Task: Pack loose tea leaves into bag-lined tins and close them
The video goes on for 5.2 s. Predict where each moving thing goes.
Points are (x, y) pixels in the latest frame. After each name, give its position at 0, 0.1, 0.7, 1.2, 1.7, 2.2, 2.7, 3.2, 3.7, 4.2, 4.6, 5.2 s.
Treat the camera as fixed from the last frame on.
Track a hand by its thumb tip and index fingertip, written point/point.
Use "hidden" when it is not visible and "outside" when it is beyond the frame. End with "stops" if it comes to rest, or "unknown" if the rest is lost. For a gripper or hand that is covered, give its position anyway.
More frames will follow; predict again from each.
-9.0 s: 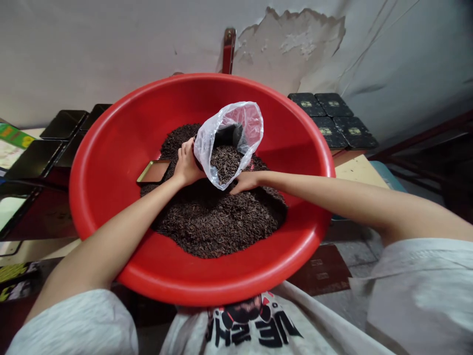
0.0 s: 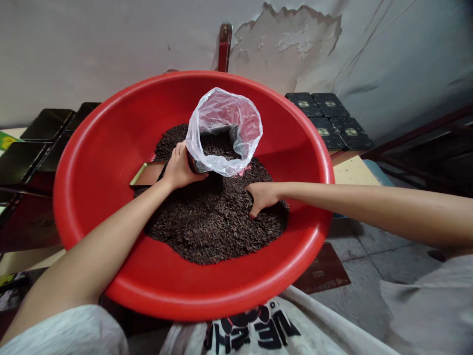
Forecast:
red rectangular tea tin: (213, 163) (212, 163) (212, 162) (208, 163) (208, 164) (209, 162) (209, 159) (215, 154) (205, 144) (213, 147) (213, 147) (208, 151)
translucent plastic liner bag: (224, 131) (223, 131) (221, 132) (221, 132) (216, 133) (218, 132) (214, 125) (193, 104) (196, 117) (216, 140) (212, 121) (191, 120)
handful of dark tea leaves: hidden (253, 197) (264, 109) (207, 132) hidden hidden hidden hidden hidden hidden hidden hidden
left hand: (205, 176)/(196, 147) (206, 176)/(195, 146) (206, 175)/(195, 140) (206, 176)/(194, 141) (206, 176)/(194, 142) (205, 176)/(195, 140) (200, 174)/(192, 145) (208, 166)/(197, 138) (184, 149)/(164, 90) (200, 161)/(195, 164) (194, 165)/(184, 164) (143, 45)/(150, 45)
right hand: (250, 223)/(245, 208) (247, 214)/(246, 204) (237, 130)/(241, 127) (209, 152)/(203, 127) (214, 147)/(217, 141) (211, 144)/(215, 143) (214, 97)/(221, 106) (221, 155)/(219, 105) (221, 174)/(207, 117) (253, 81)/(248, 108) (268, 53)/(241, 86) (238, 169)/(207, 111)

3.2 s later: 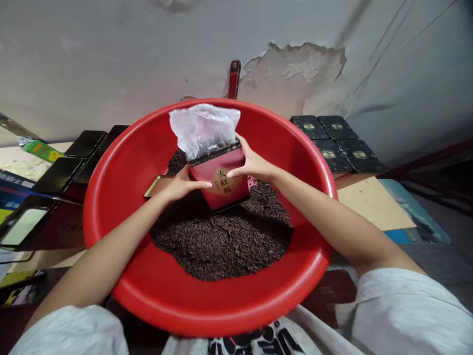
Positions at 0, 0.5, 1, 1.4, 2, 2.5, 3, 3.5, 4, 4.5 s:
red rectangular tea tin: (220, 177) (211, 171) (217, 177) (217, 177) (213, 178) (213, 179) (210, 188) (215, 185) (219, 182) (219, 182)
translucent plastic liner bag: (205, 131) (206, 145) (221, 169) (216, 157) (202, 148) (207, 148) (202, 168) (214, 178) (226, 176) (219, 169)
left hand: (215, 184)/(207, 158) (194, 174)/(181, 128) (205, 189)/(202, 190) (200, 194)/(192, 191) (169, 114)/(173, 97) (189, 127)/(197, 131) (188, 204)/(189, 164) (212, 183)/(198, 178) (219, 179)/(209, 174) (215, 173)/(208, 167)
right hand: (226, 177)/(227, 130) (226, 195)/(217, 141) (254, 121)/(251, 139) (263, 107)/(243, 126) (240, 192)/(216, 138) (230, 203)/(213, 143) (236, 207)/(212, 151) (219, 185)/(217, 181) (223, 158)/(221, 162) (218, 174)/(212, 172)

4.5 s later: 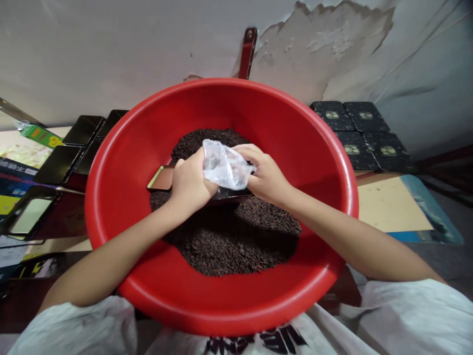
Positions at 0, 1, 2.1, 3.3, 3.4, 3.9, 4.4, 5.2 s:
translucent plastic liner bag: (226, 166) (229, 160) (219, 161) (229, 167) (229, 166) (220, 174) (223, 169) (230, 158)
left hand: (221, 170)/(214, 162) (225, 177)/(218, 150) (229, 176)/(227, 175) (230, 203)/(227, 174) (230, 200)/(225, 174) (218, 195)/(218, 167) (222, 193)/(224, 168) (223, 188)/(228, 166)
right hand: (226, 172)/(218, 169) (232, 153)/(243, 155) (236, 182)/(219, 146) (227, 167)/(232, 152) (224, 178)/(226, 141) (228, 203)/(225, 163) (229, 188)/(223, 161) (234, 188)/(229, 171)

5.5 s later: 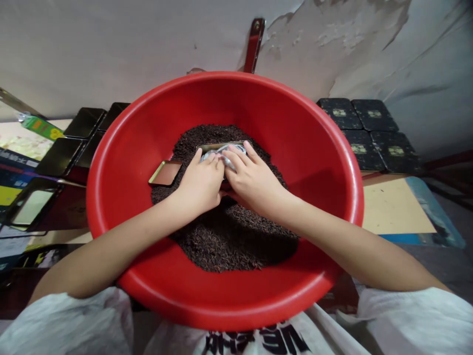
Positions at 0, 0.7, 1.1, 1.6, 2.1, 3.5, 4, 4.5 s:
red rectangular tea tin: (224, 172) (225, 176) (226, 171) (229, 179) (225, 182) (228, 188) stops
translucent plastic liner bag: (224, 155) (215, 160) (224, 155) hidden hidden hidden hidden hidden
black and gold tin lid: (165, 174) (167, 173) (163, 155) (187, 154) (222, 153) (229, 162) (228, 180) (230, 165)
left hand: (221, 188)/(223, 159) (174, 189)/(168, 188) (165, 158)/(165, 159) unknown
right hand: (226, 181)/(218, 158) (209, 176)/(219, 161) (248, 142)/(243, 133) (264, 123)/(231, 133) (240, 140)/(236, 131) (235, 135)/(237, 149) (230, 148)/(238, 158) (239, 137)/(240, 146)

